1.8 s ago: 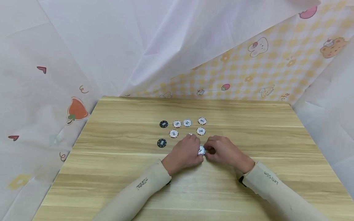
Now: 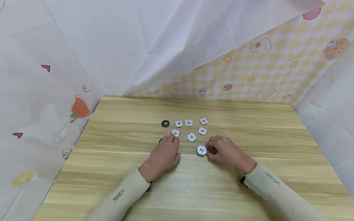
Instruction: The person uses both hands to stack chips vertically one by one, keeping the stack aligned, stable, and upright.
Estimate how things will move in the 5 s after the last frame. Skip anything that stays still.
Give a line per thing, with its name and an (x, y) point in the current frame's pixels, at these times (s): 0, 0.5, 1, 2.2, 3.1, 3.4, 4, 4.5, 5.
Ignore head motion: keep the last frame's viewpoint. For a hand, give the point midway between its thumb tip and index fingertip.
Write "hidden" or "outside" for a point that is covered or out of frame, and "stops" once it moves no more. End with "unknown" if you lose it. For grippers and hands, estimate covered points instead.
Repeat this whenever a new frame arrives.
dark green poker chip: (161, 141) (161, 141) (164, 142) (164, 141) (169, 142) (172, 143) (180, 145) (186, 147) (190, 147)
left hand: (175, 148) (164, 142) (158, 143) (159, 145) (164, 145) (168, 145) (176, 147) (183, 149) (187, 150)

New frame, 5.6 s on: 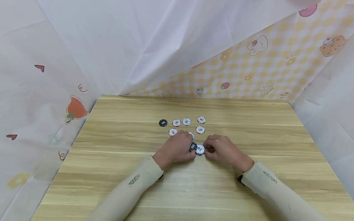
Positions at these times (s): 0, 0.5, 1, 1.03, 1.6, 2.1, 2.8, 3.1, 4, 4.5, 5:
dark green poker chip: (193, 147) (197, 147) (200, 148) stops
left hand: (189, 149) (193, 150) (195, 150) (195, 150) (196, 150) (188, 150) (171, 140) (169, 136) stops

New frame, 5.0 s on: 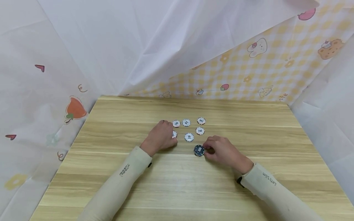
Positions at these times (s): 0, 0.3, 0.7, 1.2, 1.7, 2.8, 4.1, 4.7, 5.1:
white poker chip with red edge marks: (174, 134) (174, 136) (175, 138) (180, 140) (187, 143) (198, 148) stops
left hand: (168, 138) (169, 137) (170, 140) (175, 143) (183, 145) (194, 150) (193, 149) (179, 138) (171, 133)

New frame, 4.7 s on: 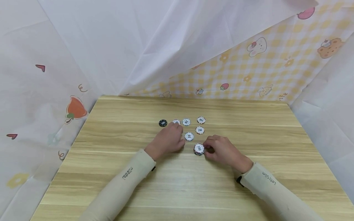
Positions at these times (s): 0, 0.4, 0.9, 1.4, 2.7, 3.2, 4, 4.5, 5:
black poker chip: (163, 123) (163, 123) (163, 123) (165, 123) (165, 126) (167, 129) (176, 135) (183, 138) (190, 142)
left hand: (179, 137) (171, 132) (161, 124) (161, 124) (159, 131) (162, 134) (170, 139) (178, 141) (185, 144)

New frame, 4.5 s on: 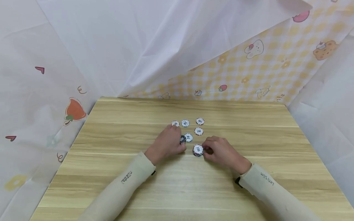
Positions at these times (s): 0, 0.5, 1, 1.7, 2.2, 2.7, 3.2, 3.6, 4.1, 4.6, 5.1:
black poker chip: (182, 139) (189, 143) (195, 146) (199, 148) stops
left hand: (177, 142) (184, 144) (191, 149) (195, 149) (195, 149) (186, 140) (183, 138) (184, 139) (184, 139) (182, 142) (181, 141)

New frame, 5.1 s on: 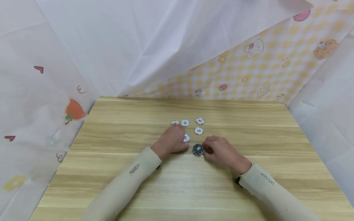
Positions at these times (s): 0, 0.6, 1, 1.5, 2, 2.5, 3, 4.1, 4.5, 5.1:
white poker chip with blue edge marks: (186, 138) (185, 138) (187, 139) (190, 141) (194, 143) (197, 146) stops
left hand: (181, 141) (181, 140) (182, 142) (185, 145) (189, 147) (192, 149) (193, 149) (188, 155) stops
right hand: (201, 151) (201, 151) (201, 151) (201, 152) (201, 151) (201, 151) (201, 151) (201, 146) (202, 138) (198, 134)

